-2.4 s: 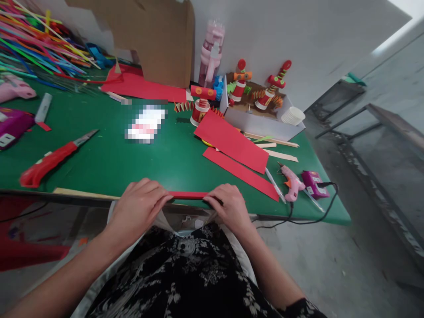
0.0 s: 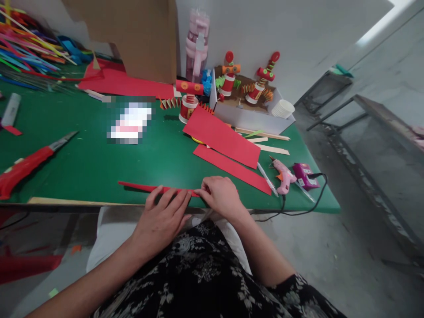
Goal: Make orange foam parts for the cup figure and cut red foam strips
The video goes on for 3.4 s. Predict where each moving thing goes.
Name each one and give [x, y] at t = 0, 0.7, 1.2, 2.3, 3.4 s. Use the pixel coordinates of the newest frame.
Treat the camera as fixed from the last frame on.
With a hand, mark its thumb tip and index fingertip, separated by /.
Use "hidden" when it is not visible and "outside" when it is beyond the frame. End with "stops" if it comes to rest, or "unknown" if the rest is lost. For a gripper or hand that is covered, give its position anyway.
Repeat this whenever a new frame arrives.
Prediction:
left hand: [189, 211]/[193, 194] [186, 211]/[196, 192] [189, 212]/[197, 191] [186, 211]/[198, 191] [136, 189]/[137, 177]
right hand: [193, 189]/[204, 195] [225, 191]/[227, 193] [235, 187]/[235, 185] [186, 225]/[194, 193] [170, 237]/[176, 192]

